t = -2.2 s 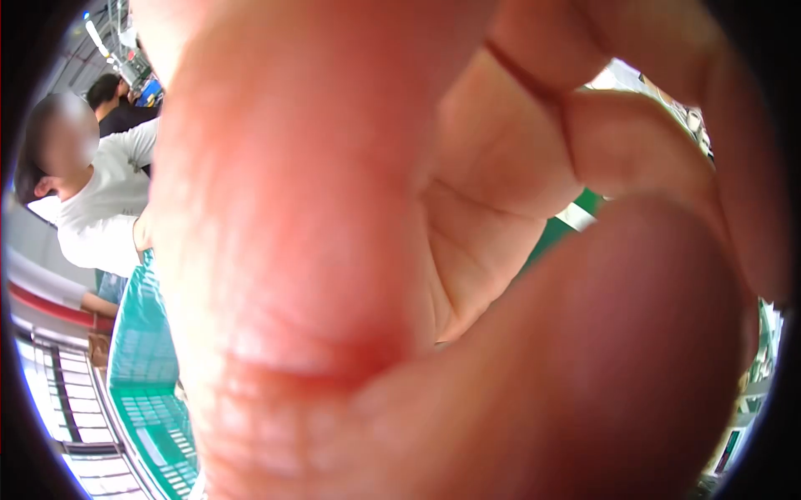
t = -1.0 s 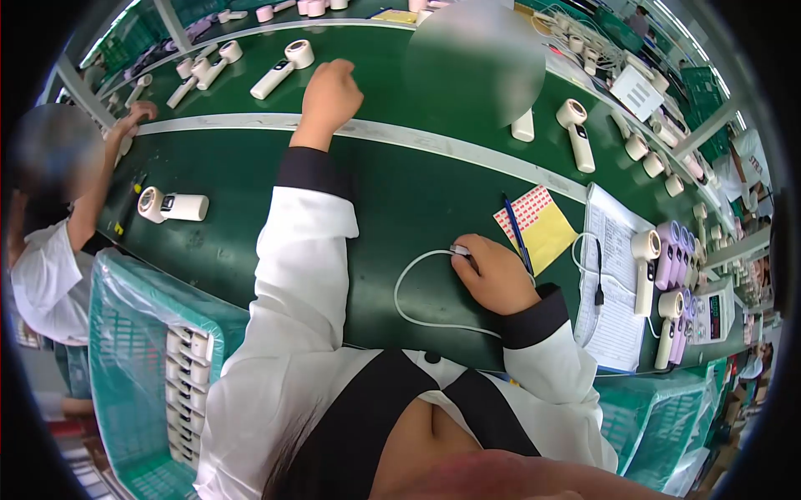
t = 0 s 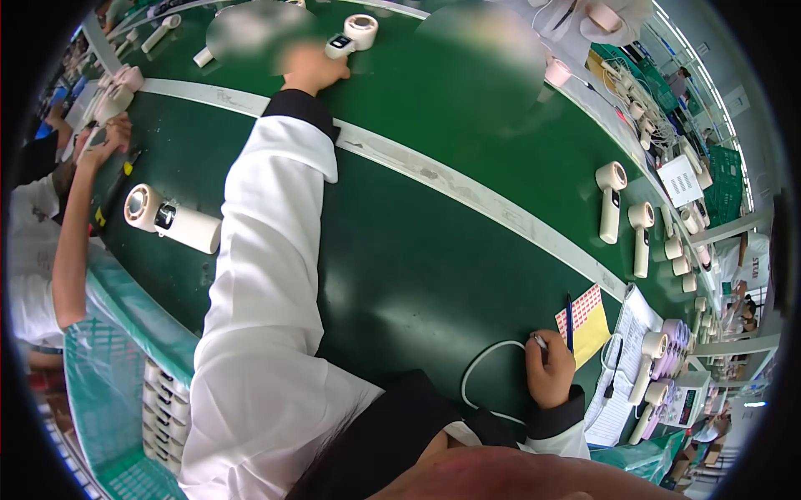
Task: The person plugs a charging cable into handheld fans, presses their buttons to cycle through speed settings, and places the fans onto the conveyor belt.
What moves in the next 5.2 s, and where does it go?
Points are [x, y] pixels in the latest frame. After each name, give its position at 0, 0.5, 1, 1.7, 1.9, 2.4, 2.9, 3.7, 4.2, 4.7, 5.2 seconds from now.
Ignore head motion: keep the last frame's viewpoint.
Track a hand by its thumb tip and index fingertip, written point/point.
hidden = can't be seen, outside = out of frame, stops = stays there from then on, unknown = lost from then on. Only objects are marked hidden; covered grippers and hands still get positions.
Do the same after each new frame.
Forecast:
white charging cable: [466, 381] [477, 385] [469, 384] [459, 379] [462, 373] [477, 385] [474, 384] [466, 401] [468, 403] [468, 405] [477, 411]
cream handheld fan: [342, 44] hidden hidden [466, 113] [580, 295] [602, 375] [571, 378] [577, 371] [580, 373] stops
cream handheld fan: hidden hidden hidden [452, 83] [606, 272] [622, 363] [535, 286] [575, 369] [575, 370] [577, 374] [571, 371]
left hand: [342, 71]/[316, 60] [307, 53]/[282, 46] [301, 52]/[288, 41] [442, 132]/[425, 102] [530, 281]/[537, 246] [535, 319]/[554, 288] [482, 271]/[484, 239] [499, 350]/[533, 296] [500, 353]/[529, 297] [501, 357]/[533, 307] [502, 359]/[527, 316]
right hand: [530, 346]/[533, 339] [542, 347]/[543, 340] [536, 347]/[538, 341] [523, 336]/[542, 318] [542, 323]/[550, 300] [578, 335]/[568, 313] [543, 356]/[536, 337] [545, 358]/[539, 326] [548, 360]/[543, 328] [546, 361]/[544, 326] [545, 367]/[553, 320]

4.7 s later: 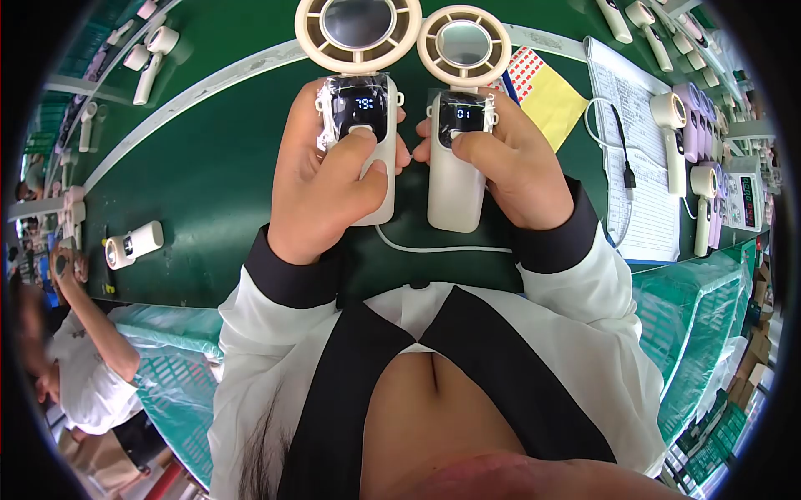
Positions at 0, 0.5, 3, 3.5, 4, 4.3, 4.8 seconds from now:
white charging cable: [386, 241] [396, 245] [404, 249] [400, 247] [399, 248] [405, 249] [407, 248]
cream handheld fan: [360, 112] [369, 117] [375, 125] [378, 123] stops
left hand: [365, 163]/[368, 86] [372, 165]/[381, 100] [376, 176]/[390, 100] [378, 171]/[387, 101] [381, 170]/[394, 104] [380, 173]/[389, 103] [378, 180]/[396, 103]

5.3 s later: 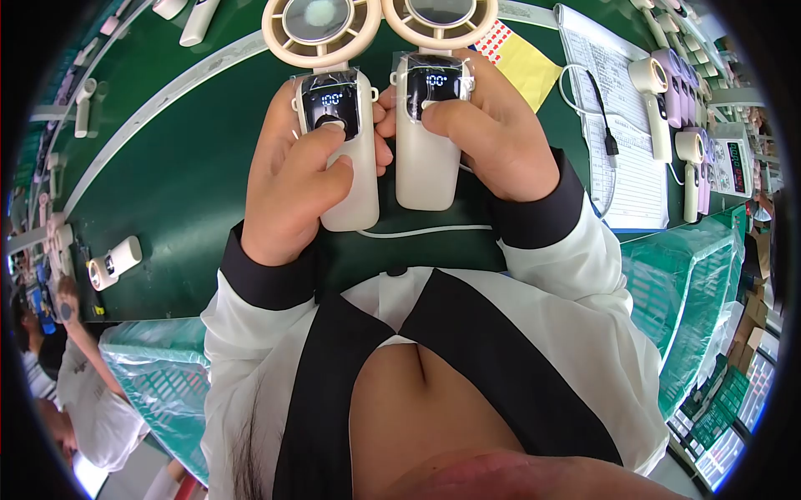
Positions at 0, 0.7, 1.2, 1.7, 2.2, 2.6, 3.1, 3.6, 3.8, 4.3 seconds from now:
white charging cable: [373, 235] [363, 180] [359, 193] [357, 197] [347, 189] [340, 199] [362, 231] [385, 259] [398, 259] [449, 238]
cream handheld fan: [432, 92] [420, 55] [396, 53] stops
cream handheld fan: [334, 110] [436, 133] outside outside outside [248, 141] [316, 128] [407, 138] [432, 147] [417, 155]
left hand: [337, 162]/[347, 82] [334, 129]/[356, 76] [183, 474]/[166, 427] [165, 474]/[194, 484] [181, 480]/[122, 370] [215, 160]/[247, 65] [313, 137]/[321, 65] [390, 190]/[391, 130] [392, 183]/[387, 135] [414, 203]/[411, 161]
right hand: [430, 115]/[405, 78] [440, 62]/[441, 66] [426, 86]/[431, 79] [467, 97]/[474, 88] [480, 74]/[491, 73] [470, 64]/[476, 58] [467, 31]/[461, 33] [495, 38]/[450, 30] [528, 29]/[465, 36] [462, 59]/[467, 55]

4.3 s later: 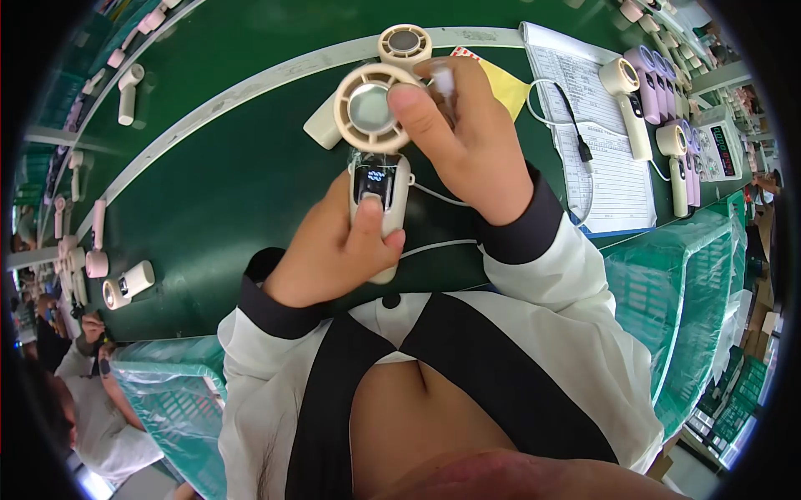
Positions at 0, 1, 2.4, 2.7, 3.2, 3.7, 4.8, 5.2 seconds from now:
white charging cable: [416, 249] [363, 263] [348, 225] [364, 227] [369, 228] [363, 232] [388, 274] [405, 266]
cream handheld fan: [328, 121] [328, 121] [384, 86] [272, 72] [169, 488] [229, 335] [401, 154] [395, 183]
cream handheld fan: [376, 179] [323, 165] outside stops
left hand: [388, 223]/[385, 187] [344, 190]/[330, 151] [363, 114]/[348, 108] [303, 117]/[303, 62] outside/[66, 397] [174, 365]/[218, 230] [364, 214]/[360, 188] [349, 231]/[342, 197]
right hand: [407, 93]/[420, 88] [368, 172]/[375, 180] [413, 108]/[413, 110] [454, 86]/[445, 93] [425, 101]/[417, 113] [413, 109]/[393, 116] [473, 71]/[437, 77] [446, 70]/[409, 84]

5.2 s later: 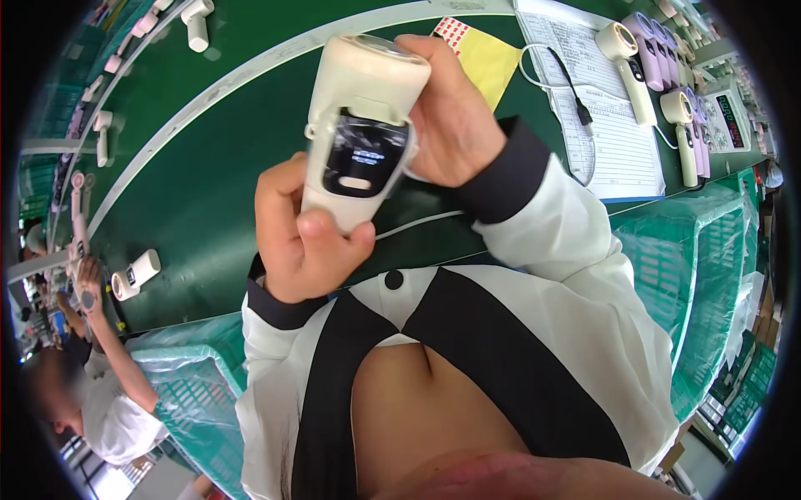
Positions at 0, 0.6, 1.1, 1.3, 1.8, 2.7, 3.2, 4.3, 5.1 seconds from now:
white charging cable: [388, 232] [383, 226] [378, 232] [373, 234] [372, 236] [330, 229] [313, 217] [325, 188] [324, 212]
cream handheld fan: [360, 144] [307, 141] [296, 175] [293, 157] [304, 141] outside stops
cream handheld fan: [196, 24] [196, 24] [196, 24] [196, 24] [196, 24] [196, 24] outside [130, 69] [173, 44]
cream handheld fan: [101, 139] [101, 139] [101, 139] [101, 139] [101, 139] [101, 139] [101, 139] [101, 139] [105, 68]
left hand: [330, 201]/[321, 167] [333, 183]/[346, 140] [328, 204]/[330, 156] [328, 190]/[323, 147] [328, 187]/[330, 145] outside [256, 3]/outside [160, 77]/[147, 88] [204, 67]/[203, 76]
right hand: [413, 31]/[378, 49] [380, 79]/[377, 89] [369, 167]/[393, 185] [352, 152]/[372, 169] [356, 152]/[367, 168] [348, 141]/[352, 135] [350, 159]/[346, 153] [366, 146]/[362, 138] [357, 157]/[356, 143]

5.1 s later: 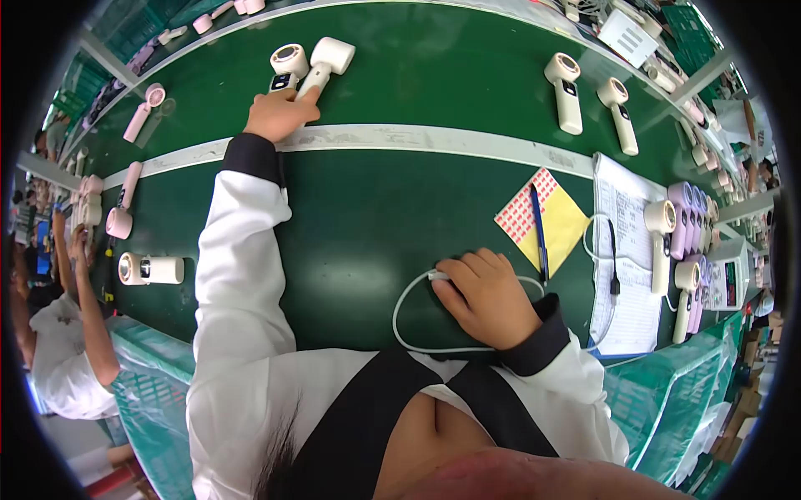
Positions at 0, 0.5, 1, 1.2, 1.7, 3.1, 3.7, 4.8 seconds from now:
white charging cable: [396, 319] [401, 313] [411, 344] [415, 323] [427, 357] [414, 351] [421, 355] [424, 355]
cream handheld fan: [318, 75] [415, 115] [555, 258] [540, 276] [519, 283] [508, 287] [510, 289] [517, 284]
cream handheld fan: [284, 80] [361, 111] [544, 305] [448, 229] [462, 303] [426, 298] [437, 304] [424, 284]
left hand: [311, 101]/[301, 107] [372, 144]/[356, 131] [454, 256]/[462, 214] [384, 223]/[363, 160] [415, 272]/[419, 217] [391, 286]/[400, 212] [393, 276]/[407, 206] [381, 288]/[390, 196]
right hand: [442, 283]/[445, 270] [454, 255]/[460, 229] [525, 236]/[509, 205] [524, 273]/[498, 221] [509, 281]/[488, 241] [500, 290]/[486, 243] [496, 291]/[485, 247] [499, 287]/[488, 242]

